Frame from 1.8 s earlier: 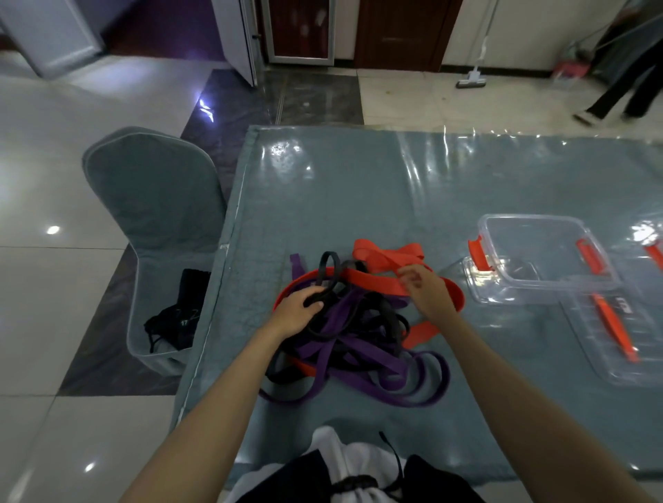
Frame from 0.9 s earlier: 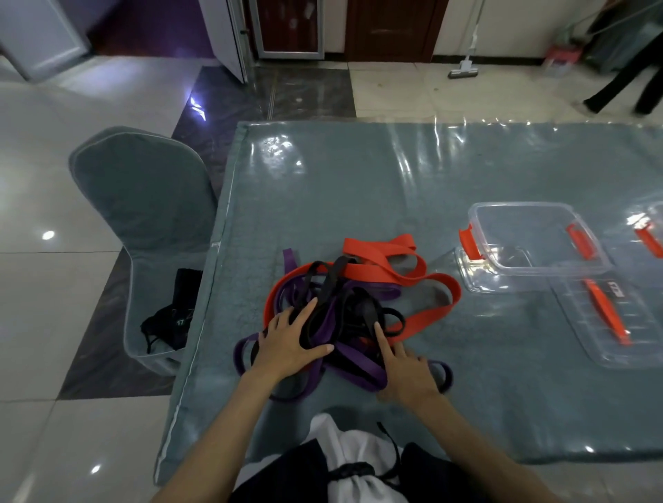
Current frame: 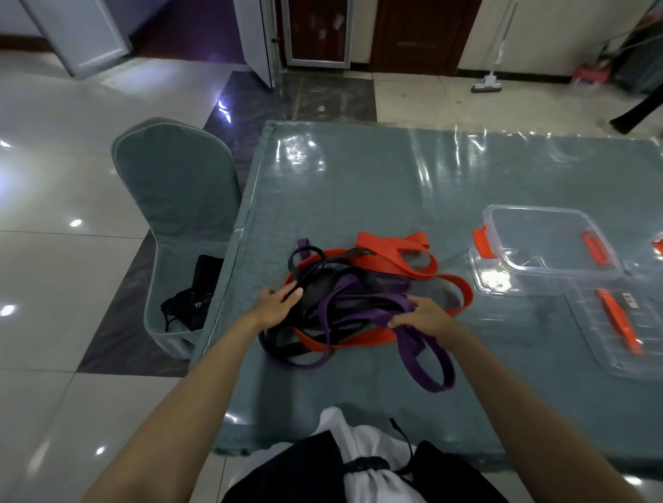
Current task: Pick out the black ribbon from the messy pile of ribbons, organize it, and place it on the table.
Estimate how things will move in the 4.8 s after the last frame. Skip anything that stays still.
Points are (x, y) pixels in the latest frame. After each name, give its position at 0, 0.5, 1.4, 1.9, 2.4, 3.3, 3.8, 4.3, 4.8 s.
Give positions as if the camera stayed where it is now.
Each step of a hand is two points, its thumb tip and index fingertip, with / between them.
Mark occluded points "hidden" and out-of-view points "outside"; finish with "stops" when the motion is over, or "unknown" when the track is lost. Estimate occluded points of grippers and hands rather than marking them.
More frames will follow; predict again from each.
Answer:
wide black ribbon: (326, 285) (340, 285) (363, 288) (376, 285) (385, 267) (361, 214) (349, 220) (378, 260) (412, 281)
orange-red ribbon: (394, 263) (394, 263) (394, 263) (394, 263) (394, 263) (347, 218) (354, 247) (364, 256) (364, 256)
tangled bunch of purple and thin black ribbons: (357, 309) (355, 326) (362, 322) (354, 316) (358, 317) (359, 321) (358, 317) (357, 317) (350, 320)
left hand: (302, 288)/(296, 282) (321, 322)/(310, 280) (348, 324)/(359, 280) (341, 282)/(310, 256) (345, 301)/(355, 298) (347, 322)/(360, 305) (345, 321)/(357, 303) (309, 287)/(301, 299) (273, 284)/(273, 288)
right hand: (390, 329)/(389, 313) (390, 359)/(395, 326) (357, 271)/(367, 266) (364, 252)/(363, 226) (366, 230)/(369, 229) (365, 191)/(356, 183) (361, 198)/(359, 191) (406, 237)/(403, 225) (423, 270)/(427, 268)

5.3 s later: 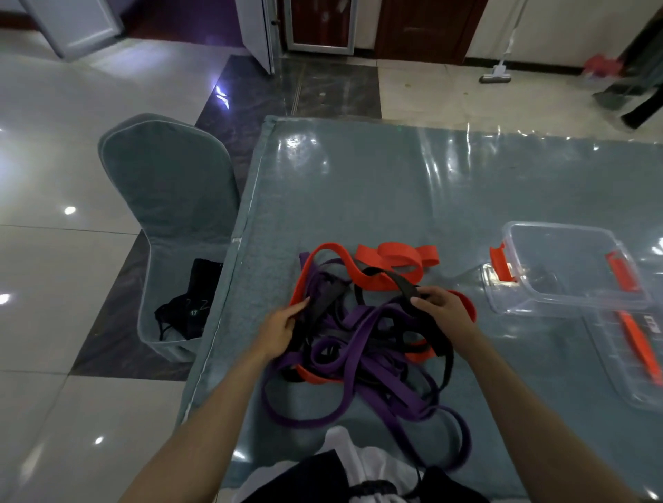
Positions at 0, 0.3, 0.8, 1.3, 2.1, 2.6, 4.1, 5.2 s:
wide black ribbon: (409, 296) (410, 299) (382, 242) (385, 271) (388, 313) (370, 283) (367, 297) (381, 291)
orange-red ribbon: (373, 278) (359, 273) (346, 262) (337, 286) (331, 293) (310, 296) (307, 278) (301, 286)
tangled bunch of purple and thin black ribbons: (357, 347) (357, 347) (357, 347) (357, 347) (351, 351) (340, 322) (329, 306) (331, 310)
left hand: (285, 324)/(301, 301) (285, 305)/(281, 277) (255, 297)/(268, 259) (267, 358)/(254, 293) (286, 381)/(265, 349) (268, 337)/(246, 344) (301, 339)/(284, 322) (273, 339)/(253, 321)
right hand: (413, 303)/(414, 298) (415, 301)/(413, 299) (395, 228)/(395, 220) (401, 289)/(407, 260) (393, 399)/(391, 354) (371, 326)/(373, 326) (317, 330)/(347, 285) (338, 326)/(343, 287)

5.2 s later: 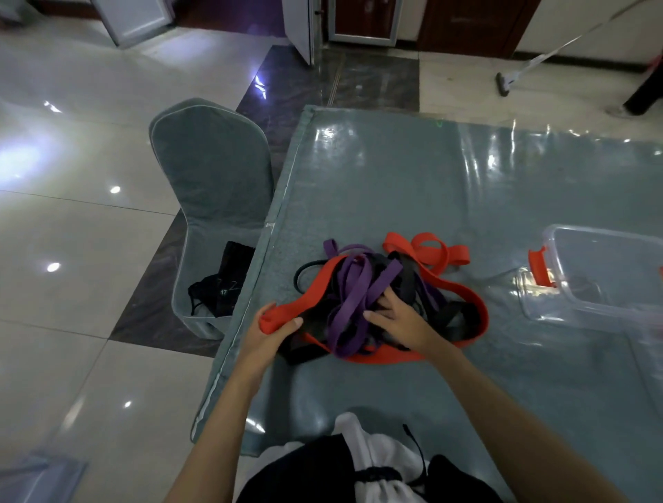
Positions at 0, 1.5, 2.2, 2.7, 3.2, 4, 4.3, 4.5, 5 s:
wide black ribbon: (409, 285) (397, 285) (411, 317) (411, 317) (411, 317) (419, 321) (410, 303) (403, 304) (464, 251)
orange-red ribbon: (331, 272) (362, 259) (389, 254) (441, 256) (419, 274) stops
tangled bunch of purple and thin black ribbons: (357, 299) (372, 327) stops
left hand: (301, 321)/(282, 302) (383, 259)/(374, 267) (367, 301)/(365, 289) (323, 299)/(300, 255) (283, 286)/(285, 296) (396, 307)/(387, 275) (395, 323)/(393, 276) (394, 309)/(382, 262) (428, 332)/(421, 310)
right hand: (364, 314)/(371, 277) (407, 286)/(414, 285) (436, 272)/(443, 254) (509, 242)/(507, 237) (509, 360)/(517, 341) (475, 347)/(470, 326) (429, 313)/(433, 288) (418, 329)/(417, 306) (467, 240)/(453, 241)

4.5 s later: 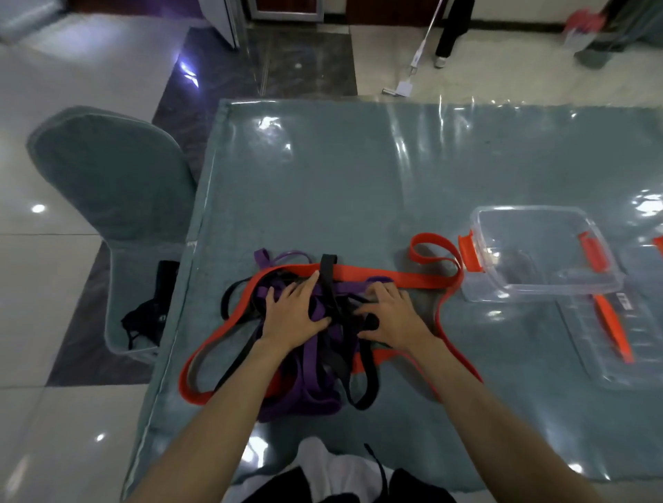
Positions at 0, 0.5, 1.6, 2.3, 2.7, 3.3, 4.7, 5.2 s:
wide black ribbon: (342, 311) (388, 254) (366, 317) (293, 244) (307, 244) (291, 235) (210, 236) (209, 274)
orange-red ribbon: (363, 275) (363, 275) (363, 275) (363, 275) (363, 275) (363, 275) (345, 281) (314, 283)
tangled bunch of purple and thin black ribbons: (311, 342) (311, 342) (301, 351) (285, 349) (290, 361) (290, 361) (294, 348) (300, 350)
left hand: (332, 319)/(314, 271) (364, 343)/(356, 319) (210, 305)/(238, 303) (157, 245)/(213, 272) (250, 298)/(239, 333) (269, 314)/(232, 247) (172, 285)/(191, 219) (168, 282)/(189, 277)
right hand: (359, 336)/(356, 311) (388, 243)/(375, 246) (418, 239)/(396, 240) (354, 225)/(362, 205) (352, 227)/(343, 207) (304, 234)/(299, 207) (269, 290)/(282, 279) (304, 307)/(309, 290)

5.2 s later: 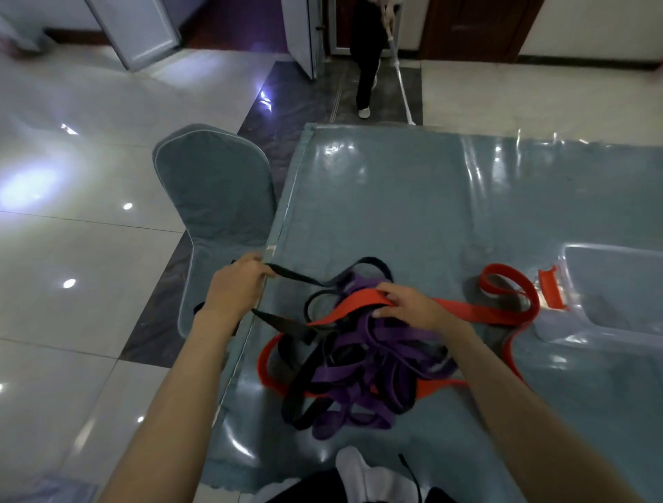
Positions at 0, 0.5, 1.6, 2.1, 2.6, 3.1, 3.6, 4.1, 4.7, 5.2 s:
wide black ribbon: (290, 275) (293, 307) (261, 339) (255, 358) (259, 355) (249, 353) (255, 376) (301, 405) (301, 405) (333, 386)
orange-red ribbon: (378, 299) (443, 289) (413, 324) (391, 281) (388, 288) (349, 307) (371, 274) (390, 281) (381, 315) (464, 350)
tangled bunch of purple and thin black ribbons: (368, 358) (384, 367) (380, 365) (380, 365) (380, 365) (380, 365) (380, 365) (380, 365) (372, 354) (381, 355)
left hand: (262, 276)/(278, 275) (261, 364)/(277, 291) (292, 385)/(281, 390) (296, 425)/(283, 422) (289, 401)/(300, 410) (316, 379)/(316, 364) (283, 395)/(248, 418) (309, 307)/(317, 320) (310, 351)/(283, 353) (365, 373)/(344, 365)
right hand: (375, 318)/(379, 303) (465, 283)/(458, 277) (433, 293)/(433, 304) (405, 257)/(427, 269) (384, 265)/(411, 273) (347, 278)/(371, 287) (379, 248)/(392, 254) (410, 285)/(432, 254) (358, 397)/(376, 381) (410, 368)/(435, 380)

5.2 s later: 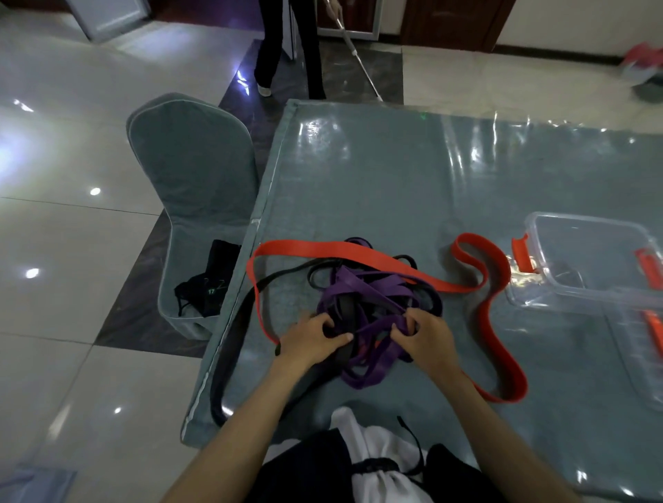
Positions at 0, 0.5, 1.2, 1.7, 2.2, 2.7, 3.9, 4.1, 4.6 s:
wide black ribbon: (321, 347) (332, 313) (332, 255) (334, 215) (338, 216) (278, 259) (281, 285) (289, 290) (299, 272)
orange-red ribbon: (373, 259) (373, 259) (373, 259) (373, 259) (373, 259) (373, 259) (373, 259) (373, 259) (359, 325)
tangled bunch of purple and thin black ribbons: (368, 316) (365, 316) (364, 315) (367, 309) (367, 309) (360, 307) (402, 278) (394, 286) (391, 289)
left hand: (352, 335)/(332, 330) (347, 321)/(339, 310) (332, 269)/(332, 271) (315, 228)/(311, 237) (359, 259)/(352, 254) (280, 274)/(276, 277) (276, 316)/(268, 314) (290, 309)/(283, 307) (315, 278)/(306, 273)
right hand: (395, 330)/(418, 338) (399, 319)/(394, 284) (368, 241)/(366, 239) (373, 211)/(381, 226) (337, 186)/(342, 208) (353, 326)/(365, 290) (435, 243)/(434, 255) (432, 261)/(429, 278) (360, 325)/(356, 306)

